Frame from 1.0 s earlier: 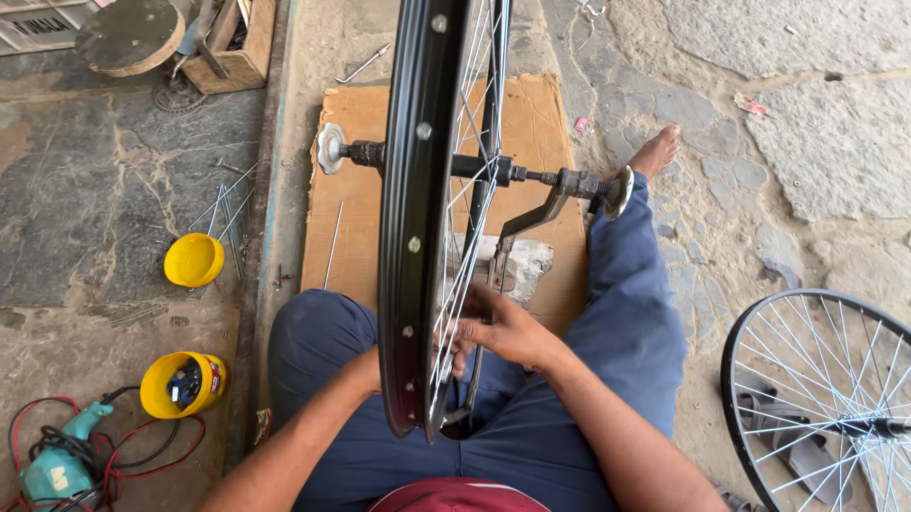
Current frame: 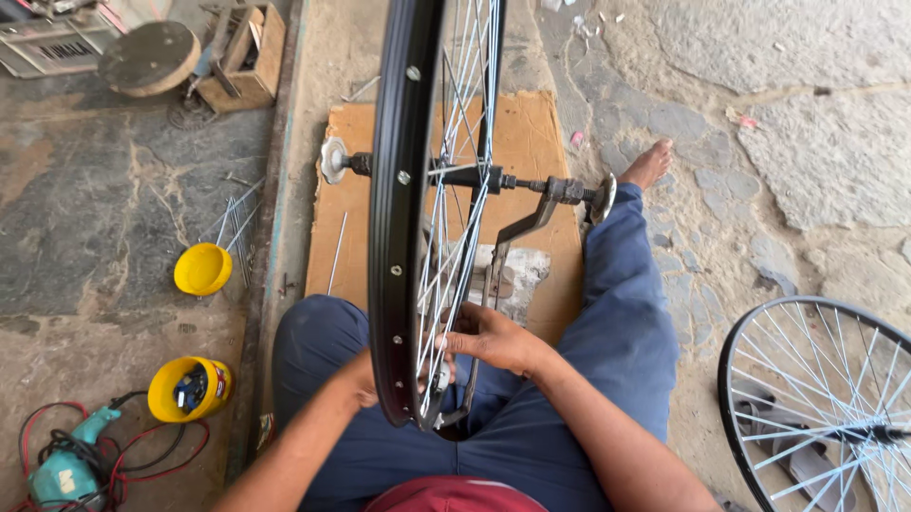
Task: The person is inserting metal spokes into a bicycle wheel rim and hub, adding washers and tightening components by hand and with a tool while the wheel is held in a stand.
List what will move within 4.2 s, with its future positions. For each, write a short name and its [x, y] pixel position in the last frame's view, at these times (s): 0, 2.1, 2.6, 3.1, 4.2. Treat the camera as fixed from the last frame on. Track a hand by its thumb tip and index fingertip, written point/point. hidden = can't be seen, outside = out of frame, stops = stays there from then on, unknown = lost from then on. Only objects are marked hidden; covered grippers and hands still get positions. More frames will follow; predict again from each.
black-rimmed spoked bicycle wheel: [438, 182] hidden [393, 306] [393, 299] [379, 295]
right hand: [440, 345]/[431, 329] [471, 348]/[469, 358] [468, 343]/[470, 351] stops

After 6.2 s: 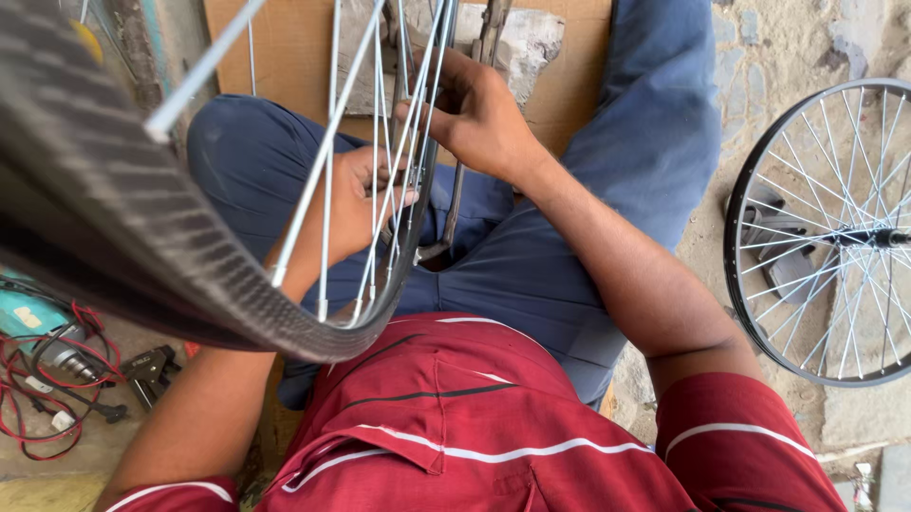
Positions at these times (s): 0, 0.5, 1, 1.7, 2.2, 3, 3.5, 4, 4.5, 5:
black-rimmed spoked bicycle wheel: [270, 178] [262, 165] outside outside outside outside outside [633, 132] [629, 160] [602, 150]
round metal spoke wrench: hidden hidden hidden [405, 244] [481, 246] [389, 103] outside hidden hidden hidden
left hand: [418, 192]/[414, 171] [430, 205]/[404, 183] [425, 188]/[408, 188] [397, 241]/[434, 210] [486, 248]/[494, 237] [381, 93]/[379, 70] outside unknown
right hand: [395, 108]/[396, 77] [405, 115]/[409, 76] [428, 167]/[430, 146] [477, 137]/[472, 145] [510, 145]/[481, 173] [509, 149]/[494, 182] outside [506, 139]/[502, 158] [518, 165]/[515, 176] [502, 279]/[492, 236]

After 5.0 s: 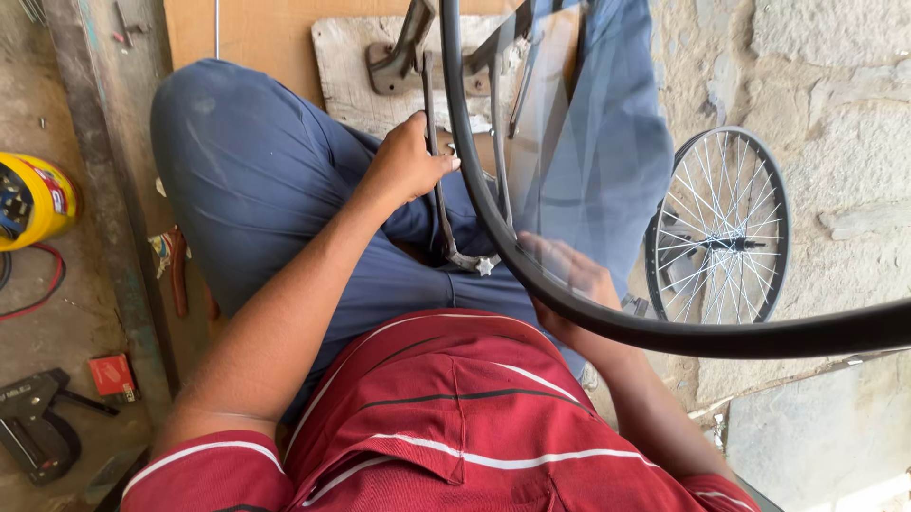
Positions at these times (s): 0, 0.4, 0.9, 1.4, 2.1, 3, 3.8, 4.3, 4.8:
black-rimmed spoked bicycle wheel: [633, 164] [636, 136] [634, 132] [640, 125] [635, 68] [644, 87] outside outside outside
round metal spoke wrench: hidden hidden hidden hidden hidden hidden [463, 153] [451, 152] [452, 183]
left hand: [454, 165]/[426, 142] [453, 164]/[425, 144] [455, 165]/[425, 144] [455, 166]/[424, 138] [457, 161]/[434, 130] [453, 160]/[424, 122] [460, 152]/[473, 128] [452, 142]/[472, 110] [461, 190]/[465, 177]
right hand: [531, 277]/[524, 237] [540, 278]/[536, 251] [534, 277]/[530, 247] [536, 284]/[537, 249] [525, 270]/[514, 226] [558, 290]/[548, 264] [484, 111]/[479, 65] [464, 106]/[460, 76] [468, 109]/[462, 76]

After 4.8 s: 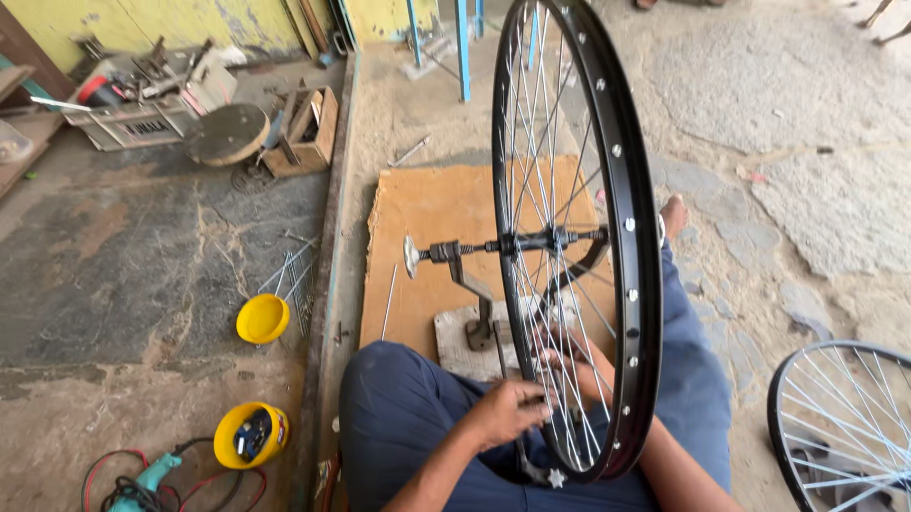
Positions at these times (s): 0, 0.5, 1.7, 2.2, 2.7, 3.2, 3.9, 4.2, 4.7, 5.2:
black-rimmed spoked bicycle wheel: [562, 239] [572, 245] [572, 249] [584, 239] [601, 243] [605, 233] [611, 233] [649, 329] [665, 396] [658, 403]
round metal spoke wrench: [544, 407] [546, 383] [555, 411] [558, 418] [560, 424] [580, 428] [562, 397] [564, 400] stops
left hand: [550, 411]/[554, 402] [537, 396]/[541, 381] [570, 424]/[551, 411] [570, 418]/[561, 409] [564, 426]/[557, 422] [568, 426]/[591, 423] [558, 395]/[567, 391] [573, 415]/[583, 413] [580, 412]/[575, 397] [594, 416]/[564, 399]
right hand: [544, 352]/[539, 334] [545, 355]/[539, 340] [550, 363]/[543, 352] [551, 357]/[540, 341] [551, 351]/[546, 337] [579, 357]/[564, 348] [557, 345]/[547, 328] [569, 363]/[562, 346] [569, 356]/[560, 335] [566, 354]/[555, 337]

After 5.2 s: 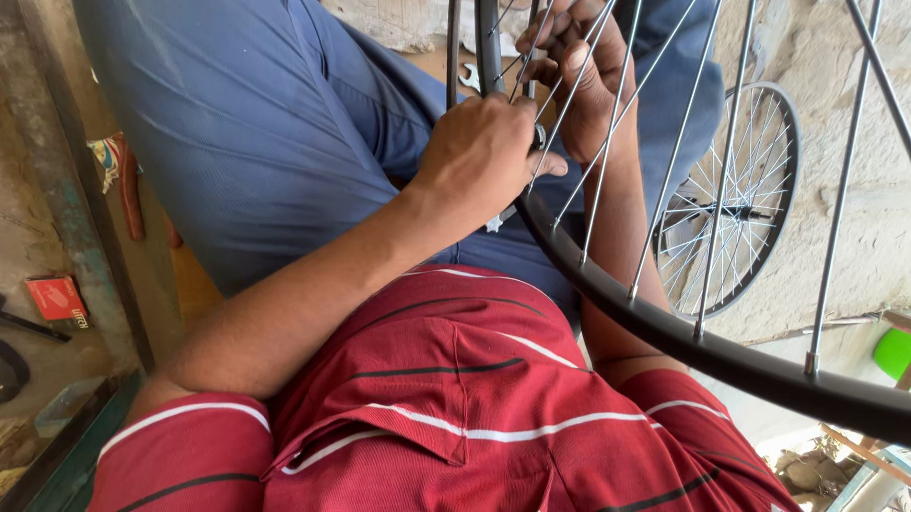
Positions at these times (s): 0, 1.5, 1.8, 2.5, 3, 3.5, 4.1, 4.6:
black-rimmed spoked bicycle wheel: [683, 185] [712, 157] [704, 160] [699, 159] [693, 173] [687, 179] [690, 185] [682, 184]
round metal spoke wrench: [535, 137] [534, 148] [538, 153] [504, 130] [498, 118] [496, 135] [539, 165] [549, 163]
left hand: [565, 168]/[527, 131] [560, 170]/[545, 140] [533, 141]/[560, 136] [475, 113]/[510, 101] [470, 105]/[494, 133] [461, 102]/[498, 132] [516, 162]/[539, 155] [536, 167]/[547, 128]
right hand: [581, 62]/[558, 12] [585, 62]/[556, 27] [584, 64]/[554, 30] [587, 62]/[560, 35] [580, 66]/[550, 31] stops

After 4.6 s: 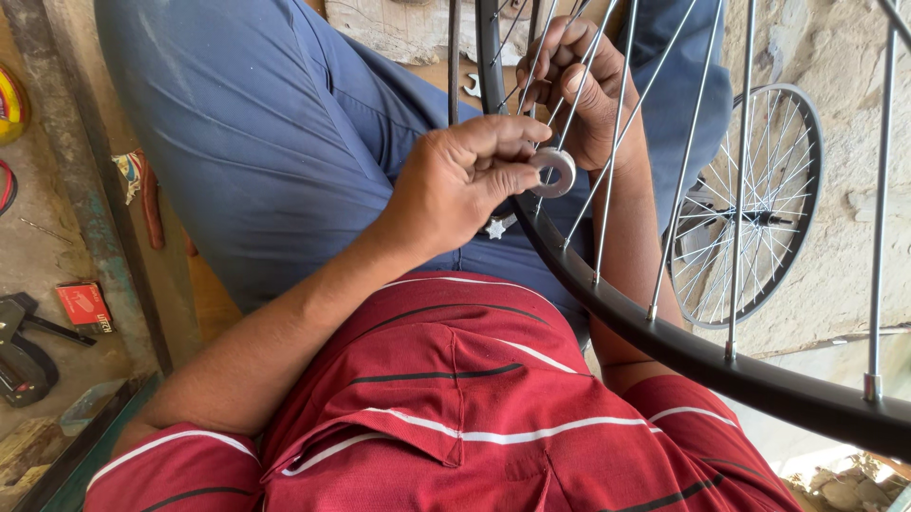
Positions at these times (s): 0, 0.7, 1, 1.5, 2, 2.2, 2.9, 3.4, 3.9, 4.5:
black-rimmed spoked bicycle wheel: [683, 192] [685, 183] [694, 170] [692, 162] [704, 123] [710, 88] outside outside outside outside
round metal spoke wrench: [551, 172] [538, 192] [535, 153] [499, 120] [505, 126] [498, 119] [500, 139] [502, 163] [501, 110] hidden
left hand: [537, 176]/[549, 138] [532, 201]/[555, 174] [525, 161]/[546, 142] [509, 129]/[507, 101] [510, 150]/[496, 126] [502, 139]/[491, 117] [489, 151]/[518, 133] [497, 173]/[521, 178] [497, 113]/[512, 103] outside
right hand: [576, 82]/[552, 43] [570, 79]/[545, 42] [566, 83]/[541, 45] [554, 77]/[538, 38] [557, 80]/[537, 38] [545, 75]/[528, 41] [557, 93]/[528, 53] [553, 120]/[527, 73] [534, 101]/[520, 53] [522, 127]/[499, 97]

